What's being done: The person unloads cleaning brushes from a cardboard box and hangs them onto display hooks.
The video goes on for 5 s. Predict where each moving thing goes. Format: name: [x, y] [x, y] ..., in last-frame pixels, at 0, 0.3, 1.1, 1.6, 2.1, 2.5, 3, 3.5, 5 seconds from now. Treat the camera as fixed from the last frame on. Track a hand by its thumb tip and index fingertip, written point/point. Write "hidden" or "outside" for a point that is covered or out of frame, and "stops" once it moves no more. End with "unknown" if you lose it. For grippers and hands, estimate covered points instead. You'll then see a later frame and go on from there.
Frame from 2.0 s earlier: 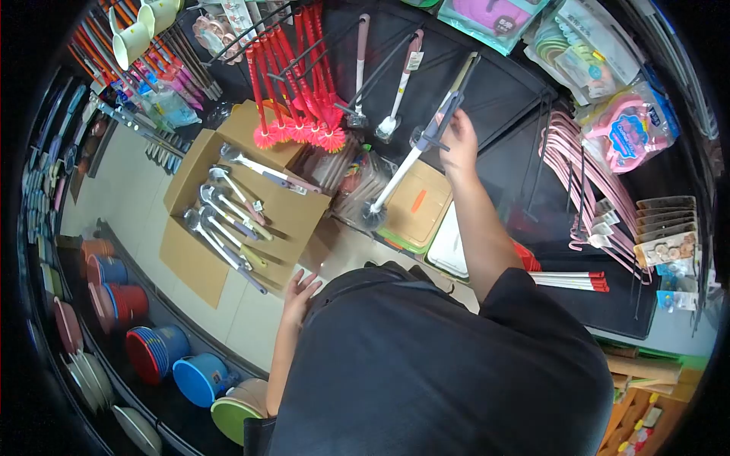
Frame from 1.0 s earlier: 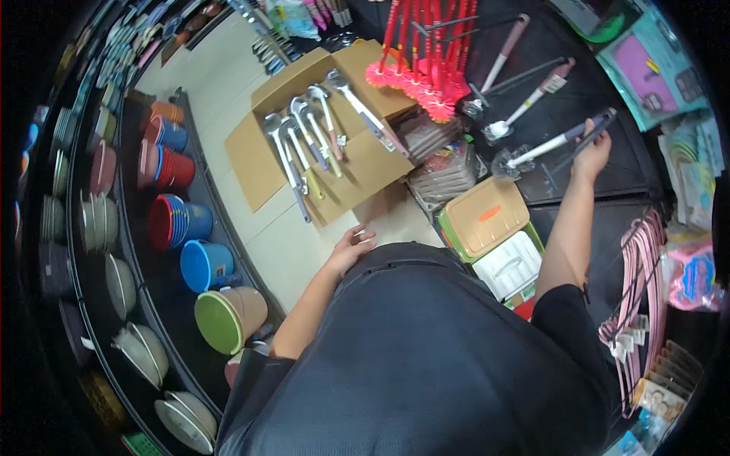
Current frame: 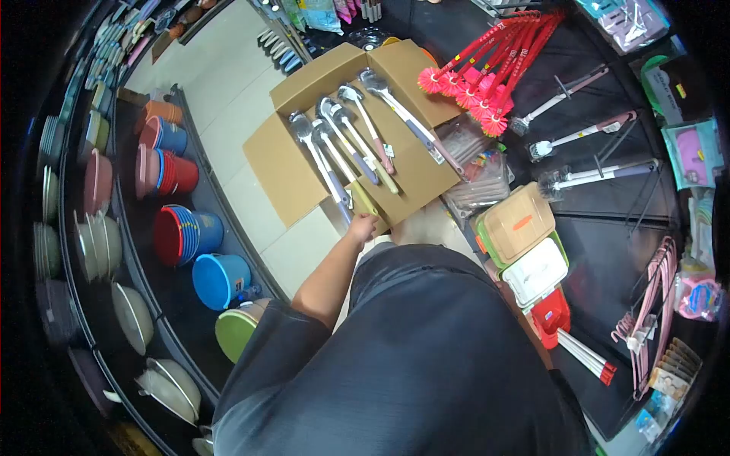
round toilet brush with olive-yellow grip: [342, 166] [342, 166] [345, 162] [339, 155] [358, 138] [406, 148] [433, 210] [472, 241] [569, 223]
left hand: [378, 218]/[375, 217] [374, 203]/[371, 209] [375, 187]/[380, 189] [359, 186]/[362, 192] [358, 209]/[357, 216] [351, 223]/[348, 215] [348, 236]/[351, 225] [406, 238]/[405, 220] [477, 255]/[472, 240]
right hand: [492, 287]/[496, 281] [485, 289]/[491, 285] [462, 307]/[471, 300] [460, 298]/[468, 291] [460, 280]/[467, 274] [446, 231]/[452, 220] [409, 236]/[409, 220] [439, 248]/[438, 233] [584, 226]/[585, 212]

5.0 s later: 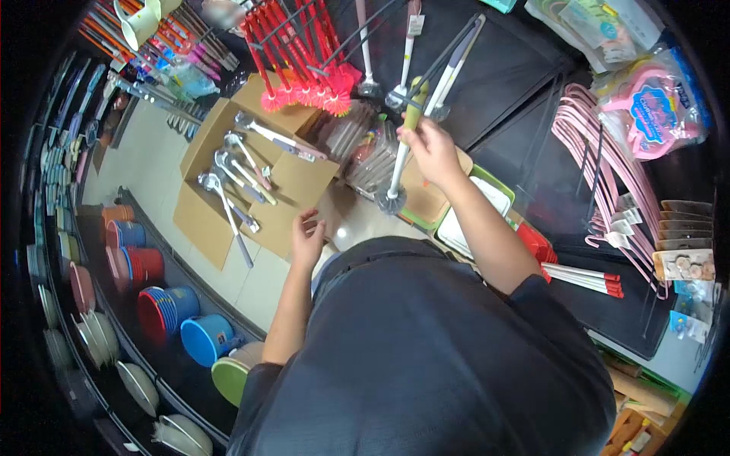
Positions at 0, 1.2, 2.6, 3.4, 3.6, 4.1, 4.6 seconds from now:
round toilet brush with olive-yellow grip: [404, 142] [439, 94] stops
round toilet brush with pale green grip: [249, 177] [249, 177] [249, 177] [231, 172] [230, 176] [250, 168] [239, 173]
left hand: [324, 222]/[315, 211] [313, 283]/[306, 283] [273, 193]/[281, 198] [241, 206]/[244, 214] [244, 227]/[245, 234] [245, 241]/[245, 250] [211, 229]/[214, 242]
right hand: [408, 133]/[406, 120] [440, 81]/[445, 76] [382, 274]/[397, 262] [381, 234]/[393, 221] [368, 223]/[380, 212] [316, 191]/[320, 176] [267, 211]/[270, 194]

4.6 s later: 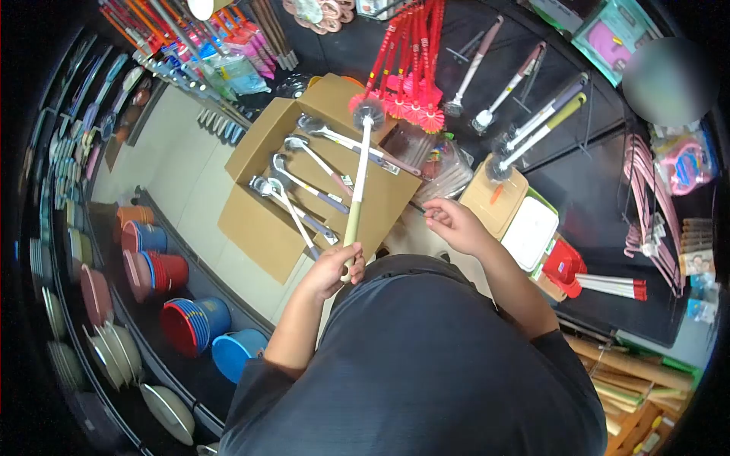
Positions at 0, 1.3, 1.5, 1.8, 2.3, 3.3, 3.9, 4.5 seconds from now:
round toilet brush with pale green grip: [360, 180] [498, 199] [509, 193] [529, 180] [533, 166] [552, 137] [545, 142] [544, 141]
left hand: [358, 242]/[360, 257] [366, 235]/[367, 247] [359, 264]/[353, 268] [356, 285]/[349, 286] [377, 293]/[370, 295] [408, 287]/[399, 293] [395, 272]/[387, 280] [370, 192]/[366, 196]
right hand: [430, 224]/[429, 207] [509, 193]/[511, 181] [521, 182]/[522, 173] [538, 170]/[539, 161] [544, 142]/[543, 136] [554, 122]/[558, 118] [538, 149]/[552, 142] [500, 265]/[508, 256]

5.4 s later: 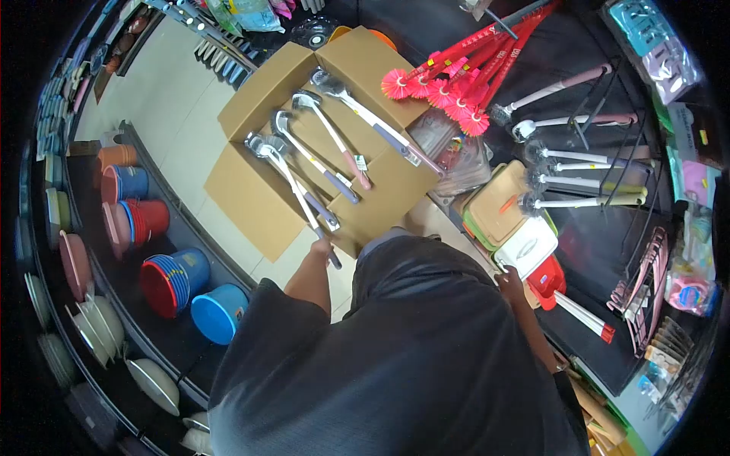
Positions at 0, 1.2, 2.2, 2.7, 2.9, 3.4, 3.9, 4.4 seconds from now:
curved white brush with purple grip: [302, 202] [454, 220] [531, 221] [517, 174] [512, 162] [532, 134] [535, 111] [539, 97]
left hand: [330, 237]/[330, 243] [432, 299]/[429, 287] [489, 264]/[496, 257] [359, 249]/[362, 249] [347, 268]/[348, 268] [348, 274]/[350, 277] [343, 279]/[345, 281] [342, 279]/[344, 287]
right hand: [496, 276]/[504, 267] [518, 262]/[520, 247] [542, 240]/[548, 224] [521, 172]/[525, 162] [517, 153]/[521, 147] [540, 119]/[543, 111] [544, 99]/[548, 91] [548, 94]/[552, 92]

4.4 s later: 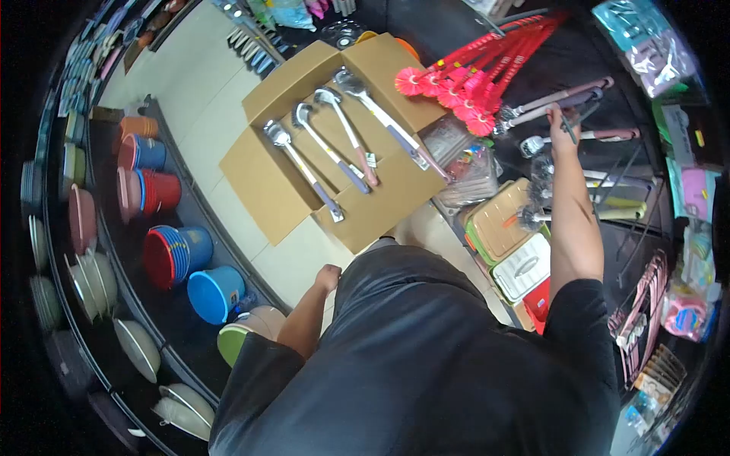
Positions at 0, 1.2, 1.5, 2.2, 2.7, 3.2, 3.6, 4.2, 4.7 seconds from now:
white brush with pink grip: [396, 127] [396, 127] [396, 127] [345, 156] [433, 247] [525, 273] [519, 216] [507, 171] [506, 163]
left hand: [338, 269]/[339, 277] [436, 180]/[439, 184] [443, 163]/[444, 168] [384, 227]/[380, 243] [475, 308]/[473, 318] [554, 316]/[545, 341] [472, 257]/[476, 288] [388, 226]/[396, 245] [383, 213]/[388, 231]
right hand: [554, 107]/[558, 106] [479, 309]/[491, 300] [472, 327]/[482, 315] [501, 270]/[505, 258] [508, 279]/[509, 258] [530, 297]/[539, 287] [532, 243]/[537, 229] [513, 164]/[519, 162] [515, 149]/[522, 149]

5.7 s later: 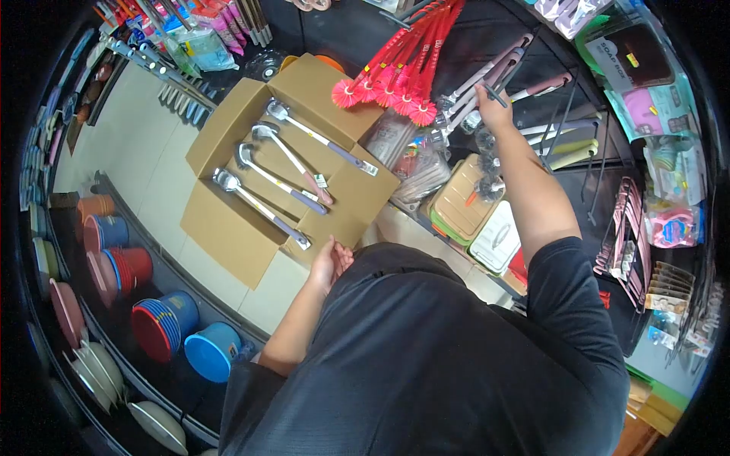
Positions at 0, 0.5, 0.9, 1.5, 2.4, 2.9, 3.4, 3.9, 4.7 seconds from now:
tagged white brush with purple grip: [260, 206] [260, 206] [260, 206] [260, 206] [260, 206] [253, 206] [240, 218] [419, 255] [481, 253]
left hand: [329, 236]/[340, 251] [330, 240]/[340, 253] [344, 248]/[356, 259] [382, 271]/[388, 278] [297, 240]/[305, 240] [281, 227]/[288, 234] [288, 269]/[290, 272] [436, 298]/[439, 310] [520, 293]/[528, 274]
right hand: [477, 85]/[485, 88] [477, 81]/[484, 85] [465, 107]/[477, 100] [463, 268]/[463, 259] [439, 291]/[444, 284] [433, 310]/[439, 303] [437, 266]/[439, 257] [459, 278]/[457, 258] [501, 272]/[503, 257]

